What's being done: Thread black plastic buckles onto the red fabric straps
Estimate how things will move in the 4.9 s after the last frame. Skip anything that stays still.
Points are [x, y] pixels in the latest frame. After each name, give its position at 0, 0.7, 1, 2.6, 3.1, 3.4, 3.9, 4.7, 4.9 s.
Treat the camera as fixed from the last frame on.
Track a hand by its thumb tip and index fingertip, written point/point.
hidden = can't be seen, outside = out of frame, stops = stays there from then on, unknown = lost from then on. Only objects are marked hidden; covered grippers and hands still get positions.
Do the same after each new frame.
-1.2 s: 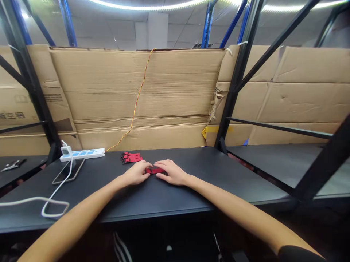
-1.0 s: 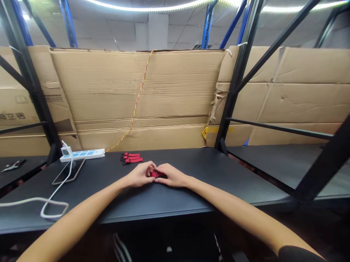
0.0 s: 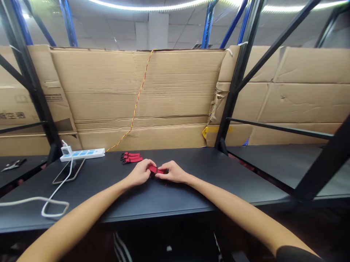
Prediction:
red fabric strap: [156, 170] [158, 167] [156, 169] [185, 154] [186, 154] [188, 153] stops
red fabric strap: [135, 160] [135, 160] [135, 160] [135, 160] [135, 160] [135, 160] [132, 160] [157, 170] [158, 172]
pair of black plastic buckles: hidden [152, 165] [154, 169] hidden [158, 163] [167, 155] [164, 155] stops
pair of black plastic buckles: [125, 162] [125, 162] [125, 162] [125, 162] [125, 162] [125, 162] [125, 161] [147, 170] [148, 170]
left hand: [149, 172]/[156, 169] [148, 163]/[149, 163] [145, 168]/[148, 168] [152, 172]/[150, 169] [158, 164]/[162, 163] [166, 157]/[168, 155] [147, 159]/[151, 156] [149, 174]/[150, 167] [154, 178]/[155, 169]
right hand: [158, 176]/[160, 178] [160, 172]/[160, 175] [159, 175]/[160, 177] [197, 153]/[195, 152] [174, 157]/[174, 157] [177, 156]/[176, 155] [176, 156]/[176, 154] [156, 176]/[153, 168] [155, 178]/[152, 173]

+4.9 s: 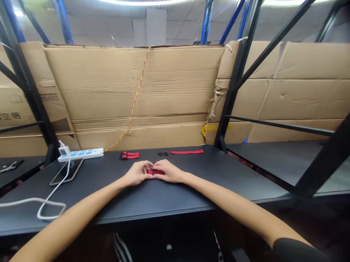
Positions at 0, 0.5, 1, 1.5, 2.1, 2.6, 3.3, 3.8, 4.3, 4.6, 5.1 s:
red fabric strap: [155, 172] [154, 175] [155, 169] [155, 170] [156, 174] [153, 173] [161, 172] [182, 161] [187, 157] [190, 154] [193, 155]
pair of black plastic buckles: [146, 170] [149, 169] [152, 169] [153, 169] [156, 172] hidden hidden hidden hidden hidden [166, 157]
left hand: [153, 178]/[154, 168] [153, 181]/[155, 173] [152, 169]/[154, 164] [148, 168]/[150, 159] [156, 176]/[157, 176] [159, 177]/[159, 171] [155, 173]/[155, 173] [154, 169]/[153, 166] [168, 160]/[169, 160] [170, 158]/[170, 157] [130, 161]/[130, 161]
right hand: [154, 178]/[151, 173] [154, 181]/[154, 177] [154, 175]/[152, 170] [156, 174]/[154, 170] [162, 173]/[161, 174] [159, 173]/[158, 174] [176, 170]/[176, 170] [188, 159]/[191, 159] unknown

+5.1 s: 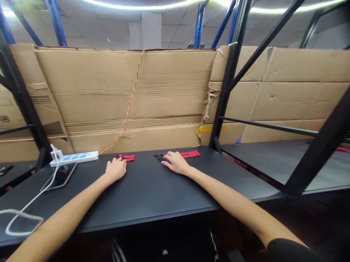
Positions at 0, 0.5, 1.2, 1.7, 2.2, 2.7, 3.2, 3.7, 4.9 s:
red fabric strap: [127, 159] [138, 165] [148, 176] [151, 173] [153, 176] [160, 171] [182, 162] [186, 160] [188, 160]
red fabric strap: [127, 156] [127, 156] [127, 156] [127, 156] [127, 156] [127, 156] [127, 156] [127, 156] [151, 178]
pair of black plastic buckles: hidden hidden hidden [151, 172] hidden hidden hidden hidden [164, 163]
left hand: [126, 164]/[125, 164] [134, 170]/[137, 171] [148, 179]/[153, 177] [146, 169]/[148, 161] [154, 178]/[154, 178] [151, 175]/[151, 175] [156, 173]/[154, 171] [169, 164]/[170, 160] [146, 186]/[150, 177]
right hand: [163, 163]/[165, 160] [154, 175]/[154, 170] [152, 182]/[154, 179] [153, 179]/[153, 176] [157, 175]/[157, 178] [173, 170]/[174, 171] [194, 161]/[194, 160] [196, 157]/[197, 156] [150, 185]/[151, 181]

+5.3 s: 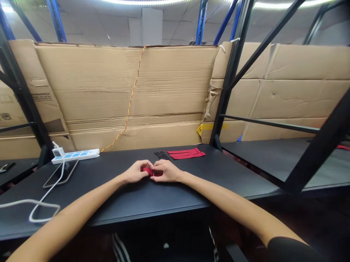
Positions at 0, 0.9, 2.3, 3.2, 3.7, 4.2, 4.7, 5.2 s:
red fabric strap: [150, 172] [152, 173] [169, 173] [187, 160] [188, 159] [188, 162] [161, 176] [132, 180]
left hand: [151, 175]/[153, 171] [154, 177]/[156, 174] [157, 180]/[157, 178] [171, 174]/[171, 173] [170, 165]/[171, 165] [142, 171]/[142, 170] [156, 180]/[159, 175] [152, 179]/[154, 175]
right hand: [153, 179]/[153, 175] [156, 175]/[155, 175] [178, 172]/[179, 172] [198, 159]/[196, 158] [195, 150]/[194, 148] [191, 166]/[192, 162] [166, 162]/[164, 161] [173, 172]/[172, 166]

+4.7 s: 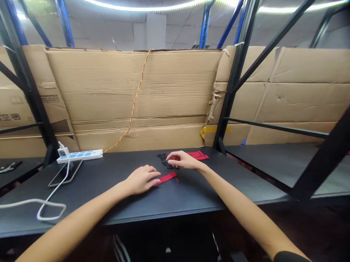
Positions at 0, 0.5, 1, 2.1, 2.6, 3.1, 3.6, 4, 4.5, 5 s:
red fabric strap: [164, 178] [134, 181] [152, 180] [157, 171] [156, 171] [153, 169] [154, 173] [164, 178] [159, 182] [156, 181]
black plastic buckle: [176, 166] [175, 169] [160, 175] [158, 171] [157, 170] [157, 168] [163, 172] [176, 173] hidden hidden
black plastic buckle: [170, 167] [170, 167] hidden hidden hidden hidden hidden [169, 167] [156, 174] [152, 168]
left hand: [159, 182]/[162, 177] [154, 181]/[156, 177] [157, 176]/[157, 180] [158, 172]/[158, 171] [160, 176]/[158, 169] [158, 174]/[159, 166] [158, 175]/[158, 165] [158, 178]/[160, 179] [154, 176]/[154, 175] [152, 171]/[150, 169]
right hand: [169, 164]/[167, 163] [176, 175]/[175, 168] [163, 176]/[160, 172] [159, 174]/[156, 171] [160, 175]/[157, 168] [161, 170]/[162, 166] [167, 172]/[165, 166] [170, 166]/[173, 167] [163, 183]/[160, 177] [160, 183]/[160, 180]

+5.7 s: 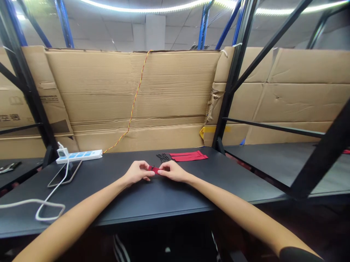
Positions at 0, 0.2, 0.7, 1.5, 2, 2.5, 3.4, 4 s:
red fabric strap: [191, 159] [191, 159] [191, 159] [191, 159] [191, 159] [191, 159] [193, 158] [161, 174]
red fabric strap: [156, 170] [156, 169] [153, 171] [158, 175] [155, 172] [155, 174] [147, 169] [139, 164]
black plastic buckle: hidden hidden [163, 168] [159, 174] [158, 170] [158, 172] hidden hidden
black plastic buckle: [151, 168] [153, 168] [149, 171] [149, 181] hidden hidden hidden [128, 167]
left hand: [156, 175]/[149, 171] [155, 169]/[147, 171] [148, 160]/[143, 163] [156, 174]/[156, 178] [156, 171]/[153, 171] [157, 171]/[154, 169] [146, 173]/[147, 168] [154, 178]/[158, 171]
right hand: [157, 173]/[161, 177] [158, 172]/[158, 174] [162, 175]/[160, 167] [157, 181]/[155, 174] [160, 169]/[155, 167] [160, 171]/[157, 171] [176, 162]/[175, 161] [169, 159]/[167, 160]

